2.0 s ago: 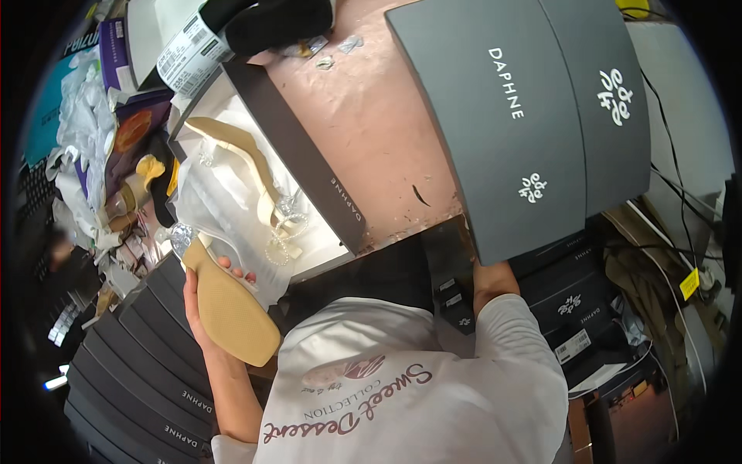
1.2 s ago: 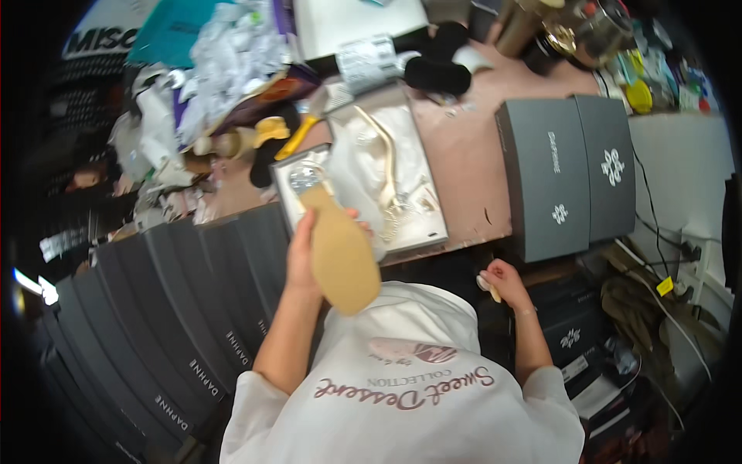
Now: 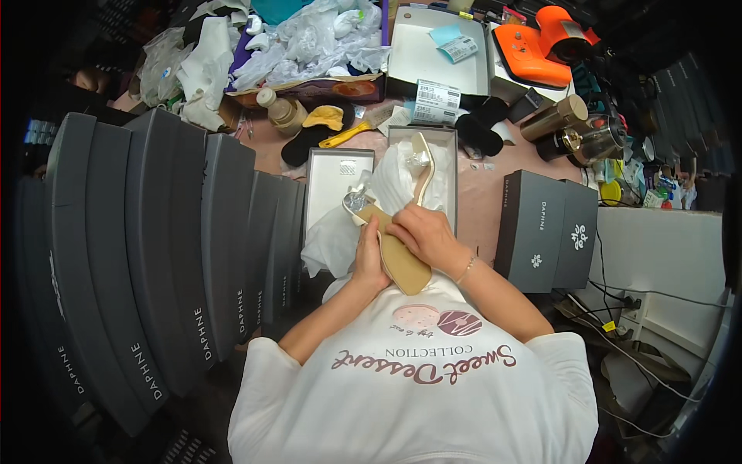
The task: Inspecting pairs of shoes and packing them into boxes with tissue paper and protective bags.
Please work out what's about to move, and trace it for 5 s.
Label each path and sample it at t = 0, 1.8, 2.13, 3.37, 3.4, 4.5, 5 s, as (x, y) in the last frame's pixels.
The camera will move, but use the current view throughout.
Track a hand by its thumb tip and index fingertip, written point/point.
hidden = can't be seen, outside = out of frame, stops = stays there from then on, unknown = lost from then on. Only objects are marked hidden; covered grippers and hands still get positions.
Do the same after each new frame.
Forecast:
cream high-heeled sandal with pearls: (392, 246) (369, 209) (360, 214) (384, 229) (380, 228) (368, 189) (341, 231)
left hand: (370, 216)/(399, 217) (335, 190)/(386, 193) (327, 184)/(371, 180) (359, 198)/(329, 172) (357, 198)/(329, 174) (373, 204)/(378, 195) (377, 223)/(391, 216)
right hand: (393, 245)/(406, 239) (488, 175)/(485, 170) (478, 180)/(480, 172) (405, 283)/(413, 235) (401, 287)/(406, 239) (387, 244)/(394, 219) (376, 285)/(370, 258)

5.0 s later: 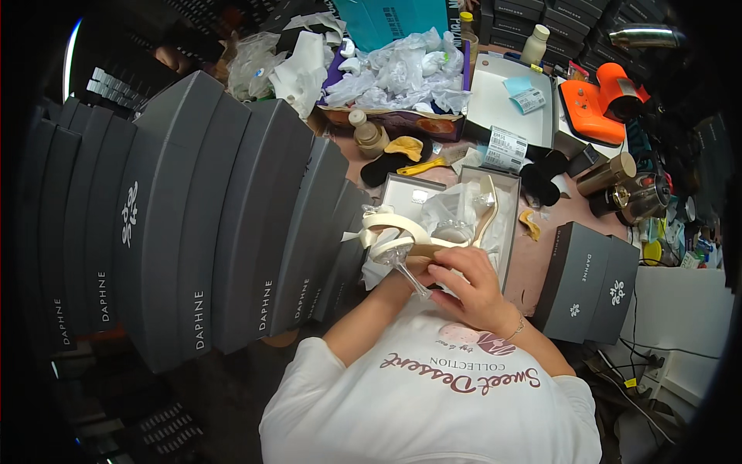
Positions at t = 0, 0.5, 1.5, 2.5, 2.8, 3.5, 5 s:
cream high-heeled sandal with pearls: (408, 245) (470, 231) (481, 234) (477, 245) (482, 245) (512, 253) (516, 243)
cream high-heeled sandal with pearls: (485, 211) (485, 211) (485, 211) (485, 211) (485, 211) (485, 211) (465, 227)
left hand: (439, 245)/(452, 243) (407, 230)/(391, 199) (452, 268)/(459, 248) (455, 266)/(472, 255) (462, 262)/(480, 251) (472, 244)/(480, 229) (475, 240)/(478, 251)
right hand: (433, 295)/(435, 267) (465, 270)/(465, 255) (464, 279)/(463, 264) (470, 280)/(473, 266) (471, 283)/(470, 270) (499, 280)/(496, 267) (504, 276)/(505, 261)

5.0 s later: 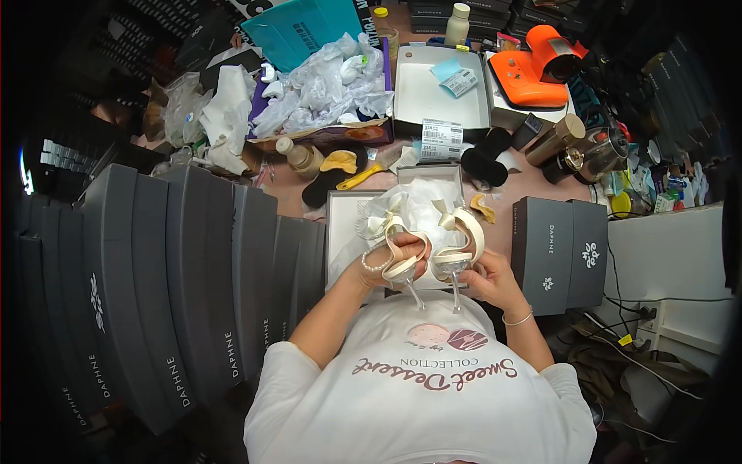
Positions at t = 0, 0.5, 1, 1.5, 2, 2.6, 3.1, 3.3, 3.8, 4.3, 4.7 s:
cream high-heeled sandal with pearls: (457, 246) (449, 251) (450, 259) (453, 261) (514, 230) (480, 195) stops
cream high-heeled sandal with pearls: (397, 244) (404, 249) (406, 256) (401, 264) (402, 249) (431, 251) (425, 248) (424, 245) (383, 251) (385, 257) (381, 252)
left hand: (420, 247)/(426, 256) (427, 249)/(429, 254) (425, 259)/(430, 253) (414, 279)/(422, 265) (434, 256)/(435, 255) (361, 201)/(336, 173) (348, 221)/(352, 210) (349, 220)/(349, 206) (394, 235)/(415, 228) (396, 238)/(417, 232) (383, 248)/(375, 238)
right hand: (458, 276)/(456, 260) (452, 280)/(450, 264) (453, 284)/(452, 268) (462, 279)/(458, 271) (509, 244)/(512, 240) (462, 262)/(440, 262) (464, 255)/(443, 259) (465, 258)/(445, 258) (418, 297)/(415, 279) (425, 294)/(421, 282) (397, 310)/(406, 248)

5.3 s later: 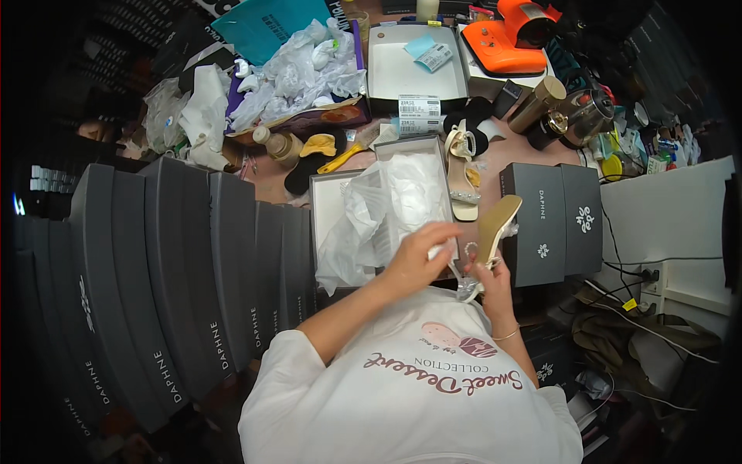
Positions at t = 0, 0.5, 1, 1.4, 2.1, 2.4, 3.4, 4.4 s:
cream high-heeled sandal with pearls: (489, 246) (499, 242) (445, 238) (444, 222) (501, 242) (466, 220) (492, 261) (489, 273)
white protective shoe bag: (415, 188) (408, 183) (436, 169) (464, 167) (464, 155) (462, 157) (478, 207) (463, 214)
left hand: (448, 247)/(458, 228) (431, 202)/(425, 191) (410, 194)/(408, 184) (427, 189)/(417, 145) (442, 161)/(448, 150) (424, 185)/(431, 169) (452, 208)/(466, 196) (464, 234)/(466, 226)
right hand: (475, 265)/(477, 247) (498, 263)/(495, 236) (463, 246)/(437, 236) (456, 225)/(437, 222) (522, 277)/(491, 254) (476, 214)/(455, 207) (516, 269)/(477, 243) (513, 283)/(476, 255)

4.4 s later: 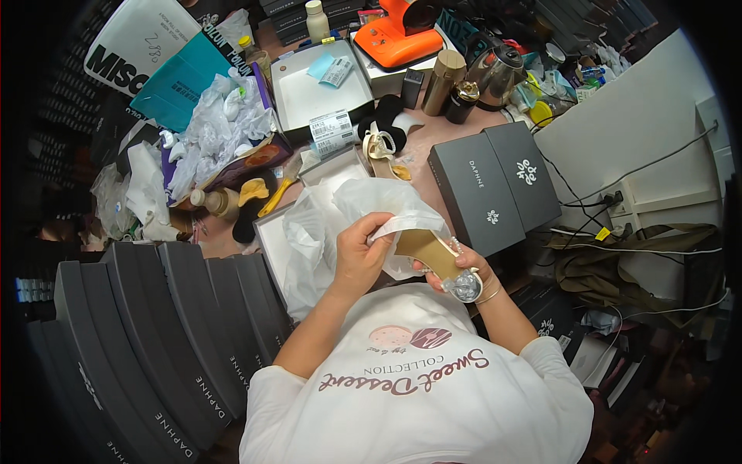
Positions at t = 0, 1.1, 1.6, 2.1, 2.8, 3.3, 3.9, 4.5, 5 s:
cream high-heeled sandal with pearls: (434, 258) (431, 187) (325, 213) (493, 218) (482, 224) (407, 210) (469, 163) (456, 168) (453, 171)
white protective shoe bag: (388, 211) (434, 203) (328, 207) (471, 230) (467, 234) (403, 223) (459, 181) (448, 185) (448, 183)
ribbed white foam sheet: (362, 241) (362, 241) (362, 241) (362, 241) (350, 214) (328, 203) (373, 202) (366, 204) (354, 208)
white paper tags: (374, 229) (374, 229) (374, 229) (374, 229) (374, 229) (355, 227) (295, 229) (267, 232) (267, 232)
left hand: (393, 230)/(393, 221) (443, 301)/(442, 252) (310, 211)/(305, 199) (402, 248)/(403, 240) (364, 230)/(368, 218) (352, 213)/(353, 200) (291, 232)/(287, 221) (331, 255)/(332, 254) (295, 261)/(299, 255)
right hand: (460, 259)/(417, 245) (430, 174)/(408, 159) (400, 222)/(386, 218) (503, 223)/(491, 212) (490, 231)/(481, 218) (414, 245)/(409, 213) (467, 171)/(468, 159) (452, 184)/(457, 165) (447, 179)/(458, 154)

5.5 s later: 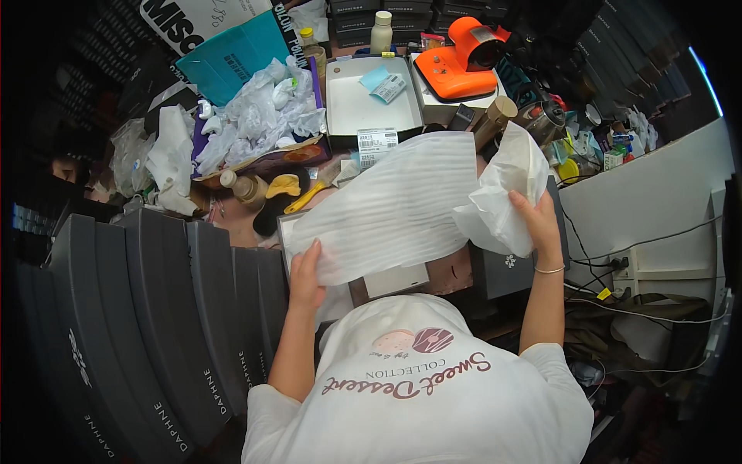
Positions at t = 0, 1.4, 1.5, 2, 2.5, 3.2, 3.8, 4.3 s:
cream high-heeled sandal with pearls: (515, 188) (438, 174) (402, 198) (386, 234) (379, 229) hidden hidden hidden
white protective shoe bag: (507, 195) (432, 184) (394, 206) (384, 238) (377, 233) hidden hidden hidden
ribbed white foam sheet: (385, 211) (375, 231) (374, 230) (421, 216) (406, 225) (402, 226) (394, 230) (390, 235)
left hand: (316, 241)/(329, 242) (304, 259)/(315, 254) (303, 261)/(316, 262) (347, 265)/(320, 247) (317, 253)/(321, 253) (357, 253)/(372, 251) (400, 260)/(401, 236) (391, 268)/(388, 246)
right hand: (512, 193)/(515, 178) (425, 199)/(428, 179) (395, 220)/(402, 195) (381, 262)/(382, 243) (378, 251)/(384, 225) (365, 264)/(361, 249) (416, 216)/(422, 191) (364, 208)/(366, 201)

